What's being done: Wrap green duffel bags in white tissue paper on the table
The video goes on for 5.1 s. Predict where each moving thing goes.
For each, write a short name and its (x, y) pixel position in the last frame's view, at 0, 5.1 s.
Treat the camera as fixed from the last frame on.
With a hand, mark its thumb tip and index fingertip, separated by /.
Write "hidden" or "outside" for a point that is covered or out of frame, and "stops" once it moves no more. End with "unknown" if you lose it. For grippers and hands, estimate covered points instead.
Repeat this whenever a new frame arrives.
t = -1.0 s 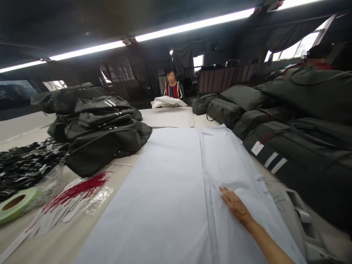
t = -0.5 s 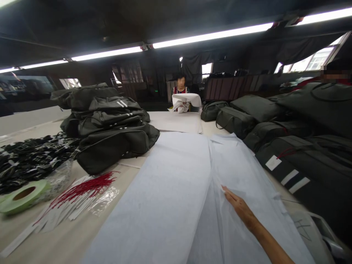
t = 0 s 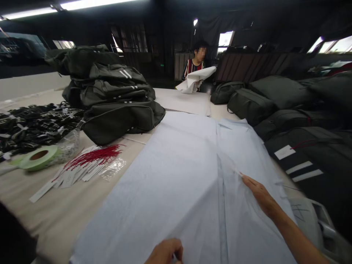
white tissue paper sheet: (190, 183) (194, 163)
left hand: outside (189, 183)/(190, 172)

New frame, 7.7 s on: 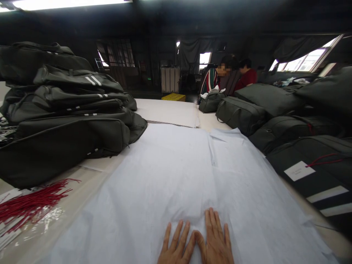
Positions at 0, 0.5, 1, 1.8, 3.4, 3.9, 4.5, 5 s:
piece of clear tape: hidden hidden hidden outside (201, 170) (201, 170) (204, 170) (207, 170)
left hand: (196, 255)/(195, 233) (198, 260)/(195, 235) (196, 259)/(196, 235) outside/(194, 230) (197, 254)/(196, 235) unknown
right hand: (195, 234)/(205, 213) (197, 230)/(205, 211) (196, 227)/(205, 209) outside (202, 169)/(207, 173) (201, 170)/(206, 172) (198, 177)/(200, 167) (214, 168)/(213, 163)

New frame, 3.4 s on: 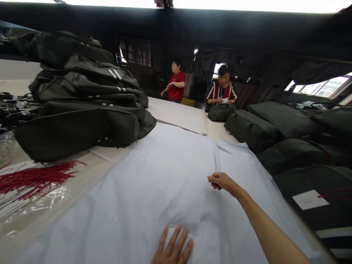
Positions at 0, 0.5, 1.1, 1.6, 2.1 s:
right hand: (207, 177)/(211, 182) (204, 178)/(209, 182) (201, 185)/(204, 175) (219, 179)/(217, 174) (209, 255)/(211, 230)

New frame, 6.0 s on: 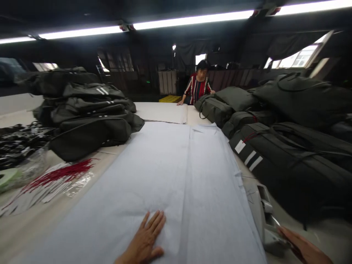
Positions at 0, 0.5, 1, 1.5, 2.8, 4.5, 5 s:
piece of clear tape: (276, 223) (229, 199) (197, 183) (174, 171) hidden hidden hidden
left hand: (163, 253)/(166, 219) (164, 257)/(166, 219) (163, 258)/(165, 219) (160, 233)/(166, 222) (170, 190)/(167, 174) outside outside

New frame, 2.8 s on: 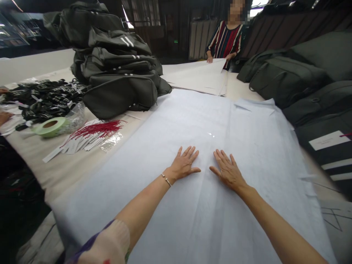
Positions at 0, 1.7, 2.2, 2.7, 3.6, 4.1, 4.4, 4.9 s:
piece of clear tape: hidden hidden hidden hidden outside (288, 241) (246, 219) (193, 193)
left hand: (201, 171)/(198, 152) outside outside/(172, 242) outside/(171, 240) outside outside/(181, 263) outside/(181, 262) outside/(182, 259)
right hand: (211, 167)/(214, 153) outside/(189, 259) unknown

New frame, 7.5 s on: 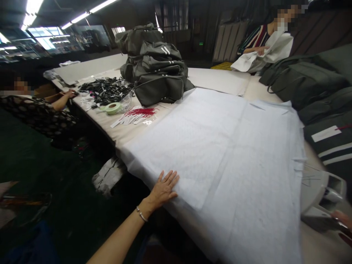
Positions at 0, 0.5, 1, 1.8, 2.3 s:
left hand: (178, 194)/(179, 177) (177, 196)/(179, 178) (178, 196)/(179, 178) (179, 192)/(179, 175) (194, 166)/(195, 153)

